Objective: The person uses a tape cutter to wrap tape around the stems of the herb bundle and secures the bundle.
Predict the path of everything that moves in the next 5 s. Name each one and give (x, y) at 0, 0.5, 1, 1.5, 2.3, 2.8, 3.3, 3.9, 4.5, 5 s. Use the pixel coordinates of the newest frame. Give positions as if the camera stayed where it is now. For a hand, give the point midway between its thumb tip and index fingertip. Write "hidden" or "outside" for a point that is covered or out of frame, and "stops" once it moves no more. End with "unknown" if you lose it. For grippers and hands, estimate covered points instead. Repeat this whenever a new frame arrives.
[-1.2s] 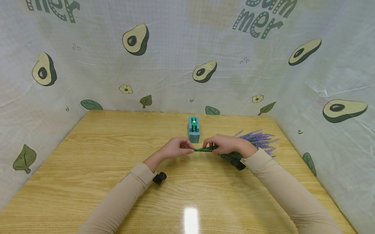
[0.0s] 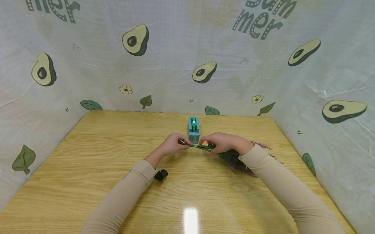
purple lavender bundle with green stems: (230, 155) (231, 145) (229, 147) (227, 140) (229, 143) (229, 143) (228, 139) stops
left hand: (192, 148) (193, 147) (193, 147) (193, 145) (192, 141) (190, 141) (191, 141) (191, 139) (194, 135) (193, 136)
right hand: (206, 151) (206, 149) (207, 149) (206, 147) (206, 145) stops

